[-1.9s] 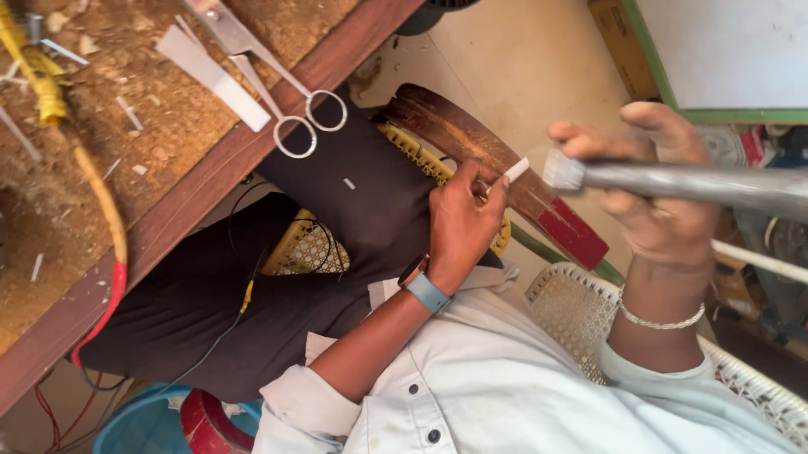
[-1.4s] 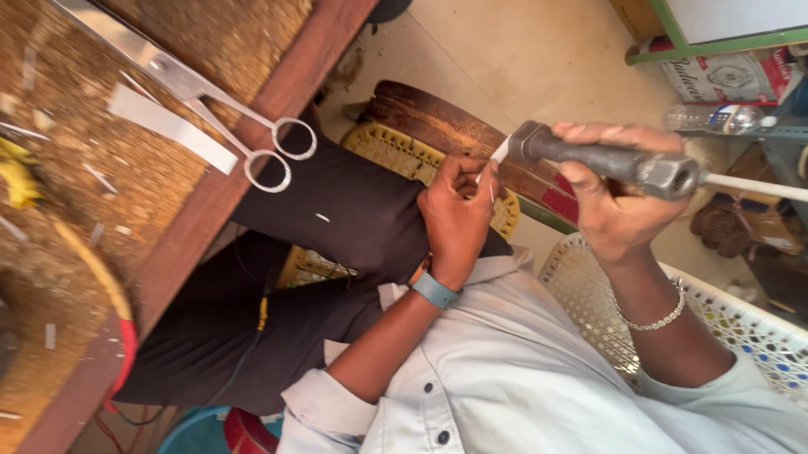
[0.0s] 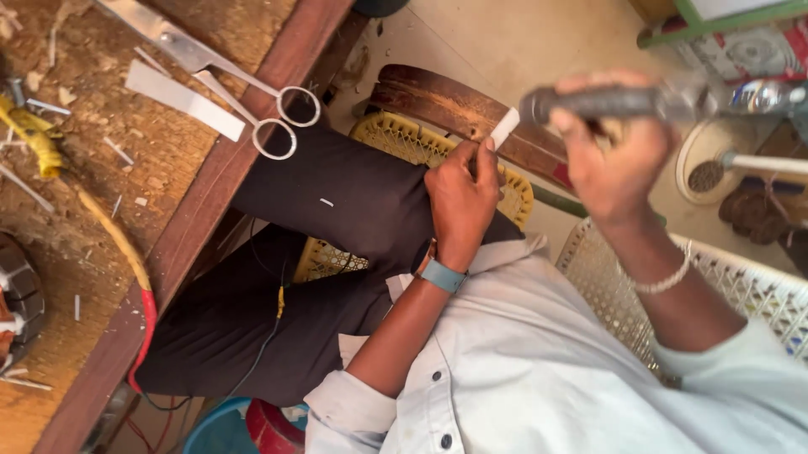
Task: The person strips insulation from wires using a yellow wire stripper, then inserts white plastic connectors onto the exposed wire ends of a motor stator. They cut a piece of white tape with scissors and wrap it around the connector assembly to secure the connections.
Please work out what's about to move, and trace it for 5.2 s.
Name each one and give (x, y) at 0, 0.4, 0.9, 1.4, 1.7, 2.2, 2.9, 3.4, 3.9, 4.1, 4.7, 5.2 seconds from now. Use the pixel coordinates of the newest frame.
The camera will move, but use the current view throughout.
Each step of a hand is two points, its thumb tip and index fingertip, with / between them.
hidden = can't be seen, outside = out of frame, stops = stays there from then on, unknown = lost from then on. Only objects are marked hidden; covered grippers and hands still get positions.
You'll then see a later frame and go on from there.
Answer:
large steel bolt: (612, 103) (578, 87) (590, 87) (587, 115) (636, 70) (626, 73) (611, 77) (635, 93) (598, 93) (623, 92) (593, 97) (605, 111)
white insulation sleeve: (502, 129) (491, 121) (507, 125) (509, 142) (499, 138) (514, 82) (506, 134) (496, 115) (508, 127) (507, 117) stops
left hand: (489, 134)/(488, 148) (487, 131)/(487, 148) (499, 139)/(499, 158) (503, 127)/(547, 61) (484, 122)/(542, 77) (505, 96)/(492, 74) (498, 141)/(495, 147) (492, 129)/(481, 148) (505, 133)/(492, 148) (501, 130)/(487, 148) stops
right hand: (541, 100)/(557, 87) (531, 97)/(556, 81) (540, 100)/(572, 74) (542, 114)/(569, 95) (598, 74)/(604, 60) (594, 75)/(602, 63) (574, 78)/(591, 62) (585, 104)/(617, 79) (551, 96)/(577, 75) (553, 84)/(582, 61) (555, 84)/(578, 70) (542, 95)/(570, 79)

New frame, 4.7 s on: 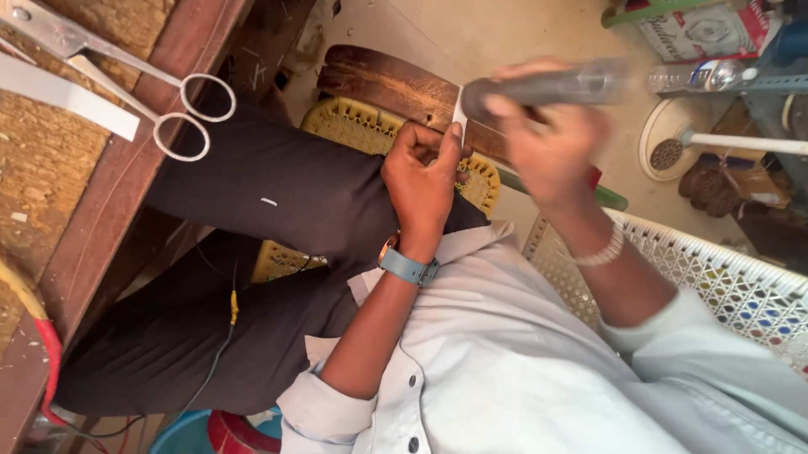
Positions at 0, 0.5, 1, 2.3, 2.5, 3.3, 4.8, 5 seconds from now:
large steel bolt: (545, 90) (559, 104) (569, 100) outside stops
white insulation sleeve: (460, 117) (460, 116) (474, 103) (337, 160) (270, 168) (294, 164) (199, 143) (203, 137)
steel scissors: (86, 50) (86, 50) (86, 50) (86, 50) (86, 50) (72, 18) (322, 163) (295, 150)
left hand: (454, 128)/(447, 148) (456, 128)/(448, 148) (469, 118)/(458, 139) (311, 171)/(328, 161) (255, 192)/(267, 149) (283, 183)/(284, 166) (181, 147)/(193, 126) (189, 143)/(203, 127)
right hand: (505, 77)/(526, 62) (492, 90)/(518, 72) (505, 72)/(532, 54) (222, 98)/(154, 107) (200, 129)/(182, 103) (208, 94)/outside (407, 244)/(358, 191) (395, 231)/(363, 188)

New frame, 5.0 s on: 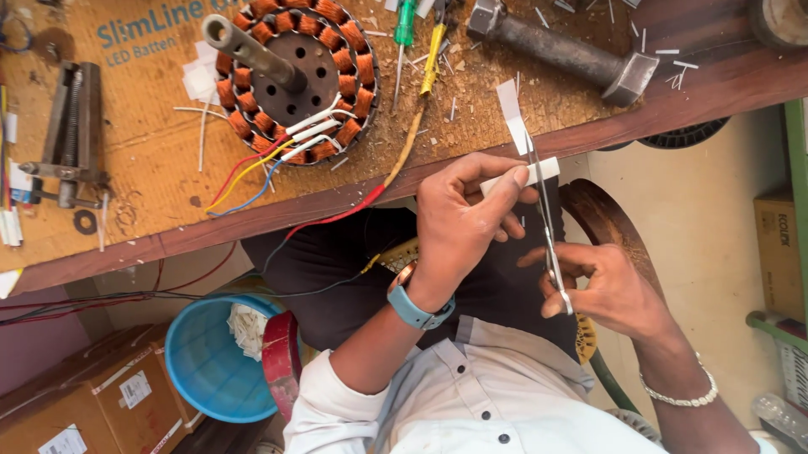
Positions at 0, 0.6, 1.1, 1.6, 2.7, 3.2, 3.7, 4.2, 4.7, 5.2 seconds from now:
white insulation sleeve: (523, 177) (516, 173) (543, 183) (491, 139) (447, 217) (486, 226) (471, 219) (400, 244) (430, 257) (401, 250)
steel scissors: (545, 221) (536, 209) (564, 207) (658, 136) hidden (639, 33) stops
left hand: (518, 175)/(523, 171) (514, 169)/(516, 174) (544, 178)/(548, 180) (503, 138)/(511, 122) (431, 233)/(431, 218) (458, 237)/(463, 226) (452, 232)/(453, 226) (395, 260)/(397, 233) (426, 271)/(422, 245) (414, 246)/(407, 232)
right hand: (539, 316)/(529, 271) (531, 309)/(532, 280) (548, 305)/(548, 267) (583, 251)/(593, 210) unknown

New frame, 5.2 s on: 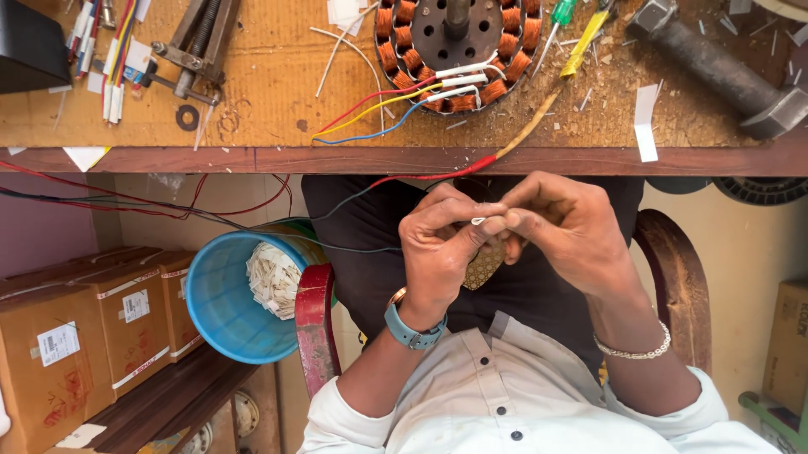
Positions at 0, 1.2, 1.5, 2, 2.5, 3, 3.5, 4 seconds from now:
white insulation sleeve: (480, 222) (526, 176) (481, 38) (450, 36) (450, 42) (451, 49) (424, 63) (428, 65)
left hand: (500, 221)/(498, 205) (463, 196)/(457, 171) (410, 124)/(381, 51) (428, 93)/(416, 18) (433, 67)/(445, 16) (443, 85)/(428, 50) (446, 83)/(427, 32) (435, 80)/(430, 72)
right hand: (510, 216)/(504, 214) (547, 171)/(543, 157) (511, 21)/outside (479, 23)/outside (477, 37)/outside (484, 13)/outside (459, 56)/(456, 32) (470, 53)/(462, 33)

